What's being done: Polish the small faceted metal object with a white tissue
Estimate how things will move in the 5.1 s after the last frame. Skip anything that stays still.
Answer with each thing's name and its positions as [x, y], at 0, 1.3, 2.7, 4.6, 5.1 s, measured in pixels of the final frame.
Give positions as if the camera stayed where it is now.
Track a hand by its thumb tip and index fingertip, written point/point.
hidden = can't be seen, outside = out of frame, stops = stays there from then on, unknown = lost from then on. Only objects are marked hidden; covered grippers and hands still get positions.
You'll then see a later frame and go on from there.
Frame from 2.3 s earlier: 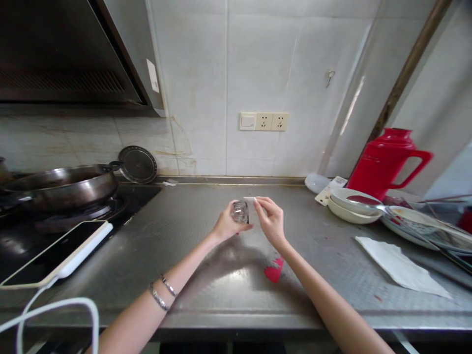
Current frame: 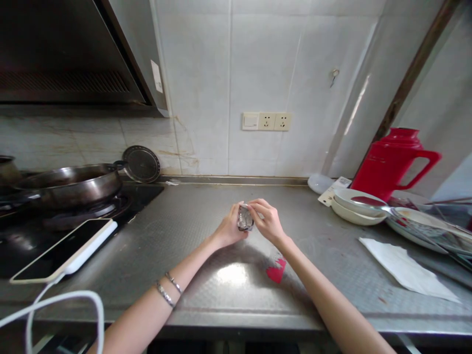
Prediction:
small faceted metal object: [245, 218] [242, 218] [243, 215] hidden [237, 209]
right hand: [250, 208]/[244, 211] [247, 213]/[239, 211] [254, 205]/[248, 206] [243, 217]/[235, 213] [245, 218]/[236, 216]

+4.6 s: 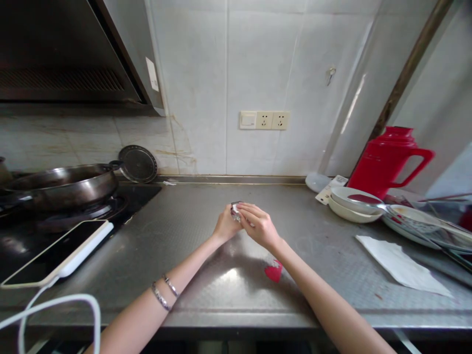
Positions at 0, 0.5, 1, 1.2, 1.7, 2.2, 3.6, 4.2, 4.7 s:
small faceted metal object: hidden [235, 208] [240, 211] [238, 209] [235, 206] [239, 213] [240, 210] [241, 210] [244, 212]
small folded white tissue: [235, 209] [236, 211] [243, 203] [241, 204] [242, 210] [238, 208] [242, 198] [243, 198] [248, 198]
right hand: [241, 217]/[233, 213] [243, 218]/[234, 216] [250, 207]/[244, 208] [248, 210]/[241, 210] [250, 212]/[245, 217] [244, 216]/[236, 216] [246, 205]/[242, 199] [241, 215]/[241, 198] [245, 206]/[244, 200]

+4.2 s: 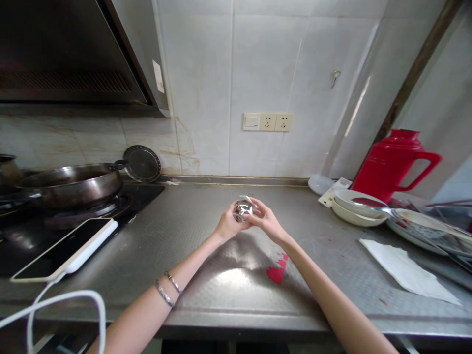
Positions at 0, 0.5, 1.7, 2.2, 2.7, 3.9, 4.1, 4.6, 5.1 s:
small faceted metal object: [243, 210] [247, 213] [244, 218] [243, 220] [240, 216] [239, 210] [238, 210] [240, 215] [239, 209]
small folded white tissue: [246, 199] [251, 199] [250, 202] [241, 207] [239, 210] [243, 205] [246, 208] [238, 209] [233, 219]
left hand: [254, 224]/[244, 202] [250, 239]/[237, 193] [250, 234]/[246, 204] [251, 233]/[249, 209] [250, 229]/[243, 203] [252, 220]/[241, 204] [251, 220]/[240, 202] [252, 228]/[245, 206] [246, 224]/[239, 202]
right hand: [244, 216]/[244, 199] [248, 207]/[247, 201] [253, 206]/[248, 205] [248, 216]/[240, 211] [247, 218]/[238, 213] [250, 211]/[245, 213] [253, 208]/[248, 212] [248, 217]/[236, 214] [243, 224]/[232, 223]

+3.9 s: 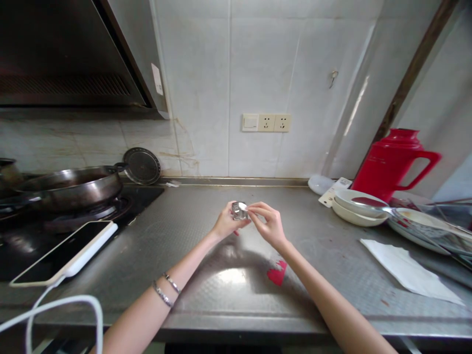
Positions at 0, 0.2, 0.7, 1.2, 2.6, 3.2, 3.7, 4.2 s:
small faceted metal object: [239, 211] [238, 211] [240, 217] [238, 210] [243, 214] [242, 215] [243, 217] [244, 220]
small folded white tissue: [243, 206] [245, 209] [237, 210] [233, 220] [244, 198] [249, 202] [251, 200] [244, 205]
left hand: [251, 221]/[241, 205] [250, 221]/[240, 203] [252, 230]/[244, 207] [246, 225]/[239, 203] [254, 235]/[238, 193] [252, 232]/[244, 202] [252, 233]/[243, 203] [252, 237]/[246, 207]
right hand: [250, 212]/[244, 214] [252, 209]/[248, 213] [247, 218]/[235, 215] [243, 225]/[231, 224] [245, 211]/[246, 200] [254, 200]/[249, 205] [255, 203]/[253, 206] [250, 209]/[245, 209]

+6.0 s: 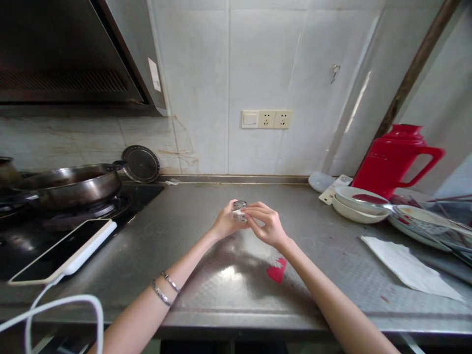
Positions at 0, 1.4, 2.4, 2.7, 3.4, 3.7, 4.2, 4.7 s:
small folded white tissue: [238, 212] [245, 205] [235, 214] [254, 194] [241, 207] [239, 209] [253, 196] [243, 196]
left hand: [251, 226]/[241, 202] [251, 228]/[242, 205] [251, 225]/[244, 204] [255, 226]/[245, 206] [252, 225]/[247, 210] [248, 221]/[243, 210] [253, 224]/[243, 206] [253, 222]/[245, 200]
right hand: [248, 216]/[238, 215] [253, 209]/[246, 210] [244, 221]/[234, 219] [260, 200]/[254, 200] [248, 213]/[238, 212] [246, 216]/[236, 216] [259, 200]/[253, 200] [246, 208]/[244, 199]

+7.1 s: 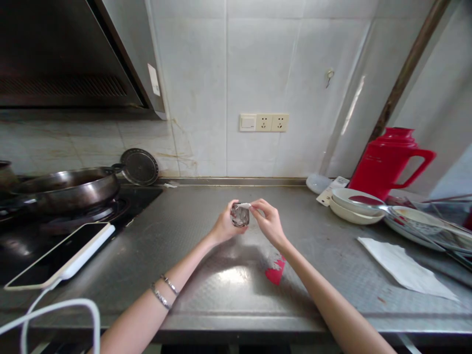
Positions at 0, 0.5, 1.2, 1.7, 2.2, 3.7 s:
small folded white tissue: [245, 206] [240, 208] [227, 225] [243, 205] [236, 212] [242, 207]
left hand: [248, 228]/[239, 202] [250, 233]/[246, 208] [243, 221]/[237, 202] [252, 231]/[247, 208] [248, 221]/[240, 206] [248, 214]/[240, 203]
right hand: [252, 206]/[247, 210] [250, 214]/[237, 210] [244, 228]/[227, 225] [252, 211]/[243, 206] [247, 220]/[234, 212] [253, 211]/[243, 211]

